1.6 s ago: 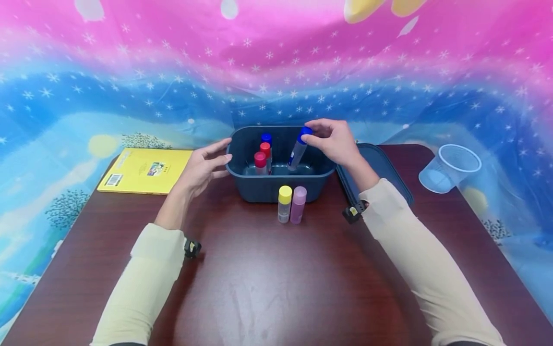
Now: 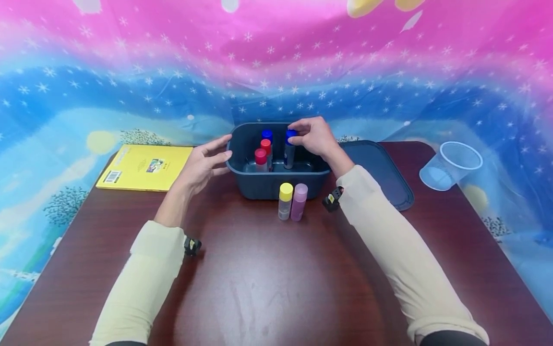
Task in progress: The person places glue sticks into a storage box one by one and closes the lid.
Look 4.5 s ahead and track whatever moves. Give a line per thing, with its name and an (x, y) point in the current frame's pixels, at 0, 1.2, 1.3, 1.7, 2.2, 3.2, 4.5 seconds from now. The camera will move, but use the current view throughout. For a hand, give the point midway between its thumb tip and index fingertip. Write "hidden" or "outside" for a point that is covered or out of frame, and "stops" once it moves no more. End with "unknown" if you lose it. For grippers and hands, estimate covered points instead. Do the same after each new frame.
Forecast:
right hand: (291, 133) (301, 123) (303, 122) (313, 124) (312, 137) (305, 183) (305, 187)

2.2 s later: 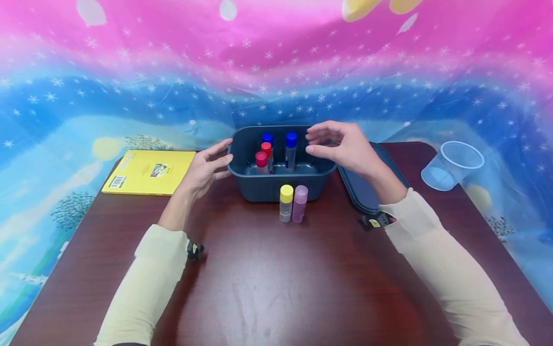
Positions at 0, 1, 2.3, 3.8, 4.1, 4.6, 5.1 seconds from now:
purple glue stick: (300, 205) (300, 205) (302, 201) (326, 170) (328, 161) (322, 153) (310, 152)
right hand: (311, 139) (304, 185) (304, 189) (350, 153) (358, 146) (353, 139) (334, 137)

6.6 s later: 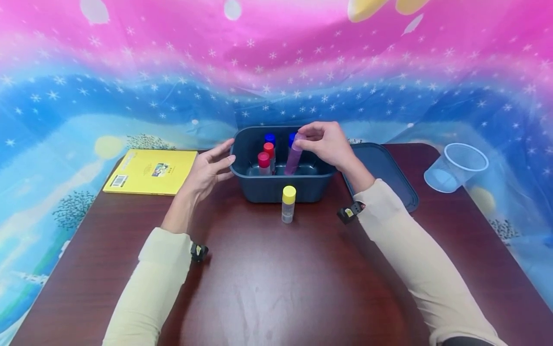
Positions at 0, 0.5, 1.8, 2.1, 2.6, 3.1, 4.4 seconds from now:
right hand: (299, 137) (292, 142) (291, 143) (296, 141) (300, 146) (298, 153) (289, 185)

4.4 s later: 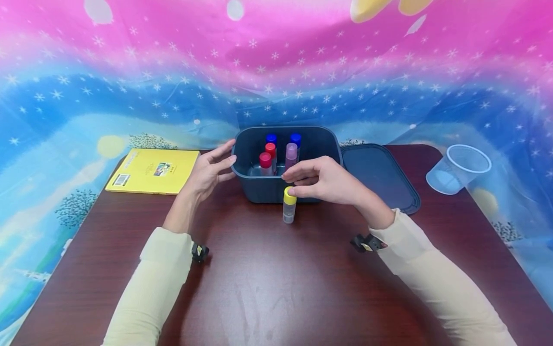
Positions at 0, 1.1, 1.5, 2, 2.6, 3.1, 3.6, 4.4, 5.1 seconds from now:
yellow-capped glue stick: (289, 205) (289, 205) (284, 202) (275, 191) (273, 170) (284, 161) (303, 151) (304, 159) (300, 164)
right hand: (290, 185) (288, 195) (288, 189) (292, 174) (305, 157) (317, 149) (332, 138) (310, 144) (301, 157)

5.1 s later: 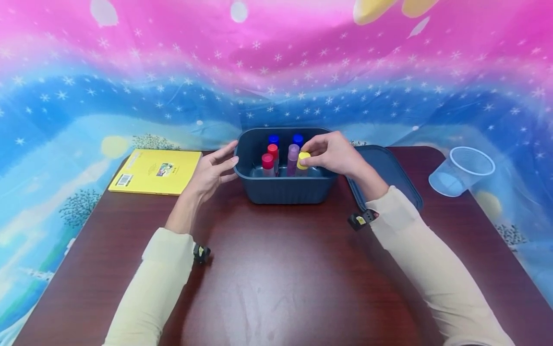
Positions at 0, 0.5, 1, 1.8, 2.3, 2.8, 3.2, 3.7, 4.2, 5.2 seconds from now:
dark gray box lid: (388, 176) (388, 176) (388, 176) (388, 176) (388, 176) (388, 176) (388, 176) (388, 176) (388, 176) (378, 183)
right hand: (304, 158) (302, 160) (301, 162) (312, 148) (335, 140) (363, 144) (383, 150) (405, 157) (409, 165) (412, 179)

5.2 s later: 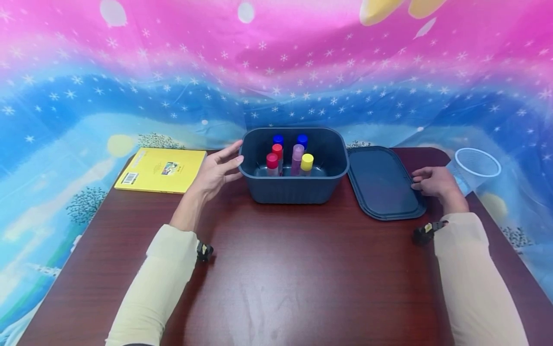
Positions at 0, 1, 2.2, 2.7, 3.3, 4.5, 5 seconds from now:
dark gray box lid: (385, 183) (381, 174) (393, 132) (378, 132) (368, 128) (320, 124) (316, 125)
left hand: (245, 149) (244, 149) (244, 149) (244, 148) (238, 139) (269, 135) (265, 136)
right hand: (417, 180) (415, 166) (441, 134) (421, 133) (403, 132) (358, 132) (366, 118)

